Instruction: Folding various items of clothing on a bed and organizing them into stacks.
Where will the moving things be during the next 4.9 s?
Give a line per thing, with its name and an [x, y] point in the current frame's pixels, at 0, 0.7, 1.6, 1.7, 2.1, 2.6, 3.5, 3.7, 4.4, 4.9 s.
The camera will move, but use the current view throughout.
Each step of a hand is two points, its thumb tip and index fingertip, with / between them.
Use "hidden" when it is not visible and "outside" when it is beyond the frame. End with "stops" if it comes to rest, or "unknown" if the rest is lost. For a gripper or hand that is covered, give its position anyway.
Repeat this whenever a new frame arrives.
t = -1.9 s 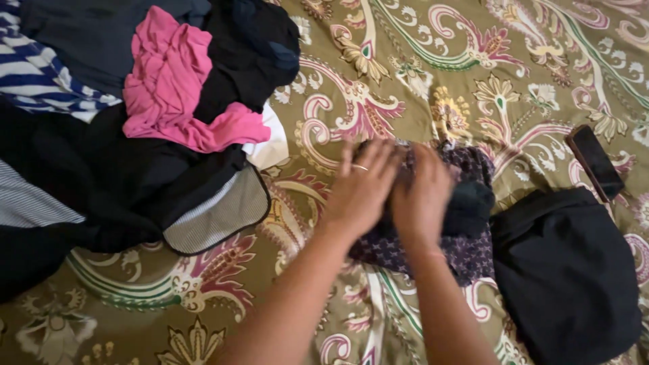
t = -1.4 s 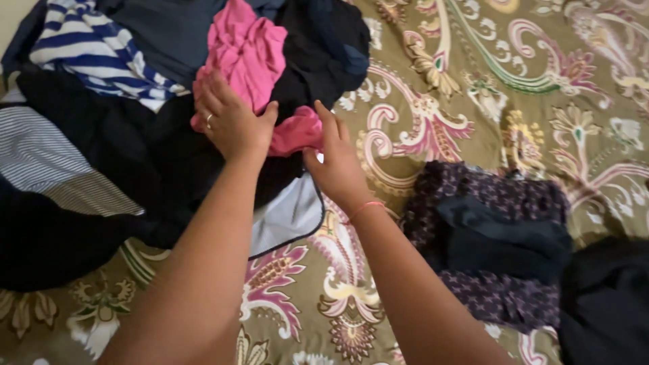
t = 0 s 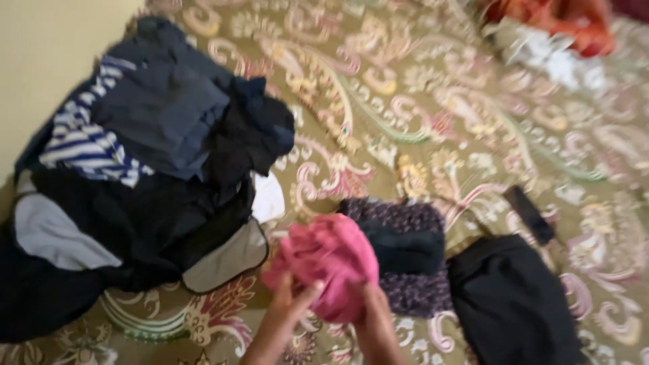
pink garment: [327, 264] [379, 344] outside outside outside [384, 312] [328, 292] [315, 278] [348, 313] [357, 336]
left hand: [319, 282]/[309, 262] [374, 318]/[377, 283] [347, 223]/[348, 213] [422, 266]/[425, 229] [382, 251]/[439, 210] [194, 124]/[187, 117] [248, 222]/[239, 224] [241, 223]/[227, 214] [228, 227]/[226, 212] [258, 193]/[258, 200]
right hand: [354, 295]/[349, 276] [390, 295]/[381, 284] [515, 279]/[503, 260] [500, 291]/[489, 275] [383, 334]/[379, 294] [585, 264]/[587, 252] [445, 271]/[434, 267] [454, 261]/[442, 272] [482, 294]/[493, 284] [491, 272]/[475, 268]

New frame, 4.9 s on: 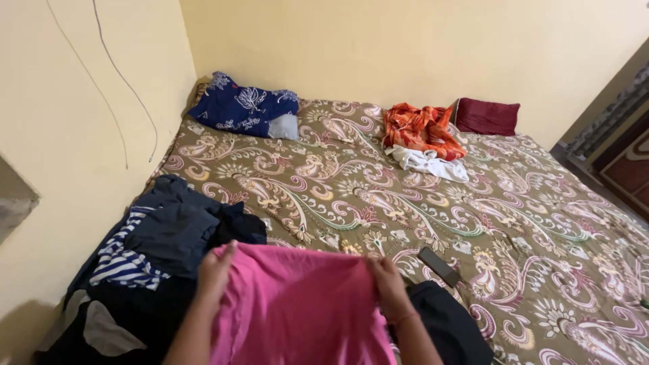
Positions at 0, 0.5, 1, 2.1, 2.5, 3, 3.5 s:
pink garment: [299, 304] [307, 272] [323, 302] [343, 259] [344, 240] [343, 246] [341, 252]
left hand: [235, 244]/[236, 253] [304, 267]/[303, 244] [275, 289]/[270, 297] [298, 298]/[275, 294] [348, 282]/[346, 262] [350, 277]/[350, 257] [350, 275]/[348, 254]
right hand: [369, 256]/[366, 260] [317, 257]/[314, 244] [313, 272]/[315, 275] [388, 297]/[402, 286] [351, 282]/[357, 264] [360, 276]/[362, 261] [359, 273]/[360, 257]

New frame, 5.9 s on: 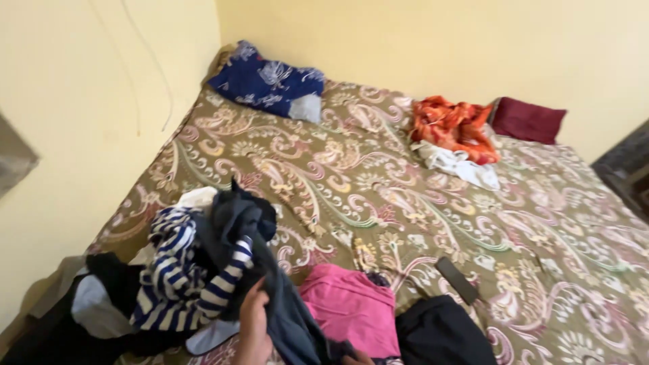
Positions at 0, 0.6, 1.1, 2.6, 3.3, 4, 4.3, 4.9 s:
dark grey trousers: [279, 299] [328, 302] [318, 293] [339, 296] [302, 324] [323, 266] [313, 246] [304, 241]
left hand: [265, 298]/[270, 279] [281, 294]/[295, 299] [286, 274]/[309, 278] [341, 288]/[325, 269] [342, 282]/[342, 269] [270, 210]/[266, 207] [271, 152]/[260, 146] [202, 160]/[210, 168]
right hand: [342, 353]/[333, 341] [356, 283]/[339, 280] [350, 285]/[347, 280] [357, 293]/[345, 287] [347, 306]/[351, 271] [418, 223]/[430, 216] [443, 208]/[462, 200] [471, 230]/[469, 220]

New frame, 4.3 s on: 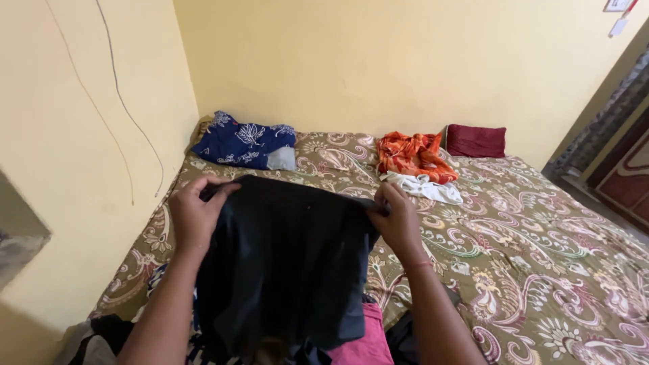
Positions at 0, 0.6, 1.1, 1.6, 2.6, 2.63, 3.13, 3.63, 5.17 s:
dark grey trousers: [284, 264] [277, 259] [306, 286] [296, 288] [285, 246] [285, 245] [277, 239] [255, 230] [329, 270]
left hand: [232, 185]/[223, 182] [178, 198]/[185, 204] [287, 232]/[281, 251] [294, 242]/[292, 251] [249, 170]/[241, 195] [248, 167]/[241, 195] [265, 154]/[264, 180] [264, 148]/[272, 143] unknown
right hand: [372, 208]/[382, 199] [394, 221]/[394, 215] [327, 244]/[332, 245] [297, 268]/[291, 253] [332, 183]/[339, 178] [333, 181]/[338, 176] [306, 171]/[317, 173] [268, 167]/[274, 157] [480, 247]/[465, 245]

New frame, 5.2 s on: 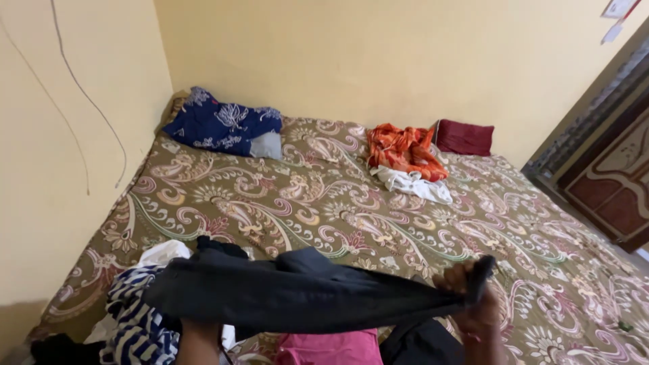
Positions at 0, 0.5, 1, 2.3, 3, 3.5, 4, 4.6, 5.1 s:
dark grey trousers: [304, 294] [303, 306] [303, 313] [332, 324] [290, 344] [287, 338] [290, 352] [304, 343] [343, 325]

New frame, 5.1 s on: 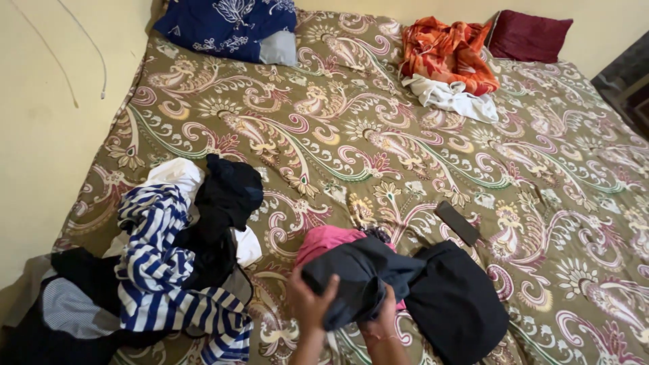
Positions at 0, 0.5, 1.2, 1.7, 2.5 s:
dark grey trousers: [355, 279] [360, 283] [349, 251] [341, 249] [322, 276]
left hand: [343, 278]/[326, 263] [326, 279]/[310, 266] [357, 263]/[355, 241] [355, 257]/[352, 236] [173, 280]/[167, 258]
right hand: [382, 280]/[372, 280] [365, 334]/[370, 326] [359, 270]/[365, 250] [359, 262]/[365, 244] [209, 283]/[203, 259]

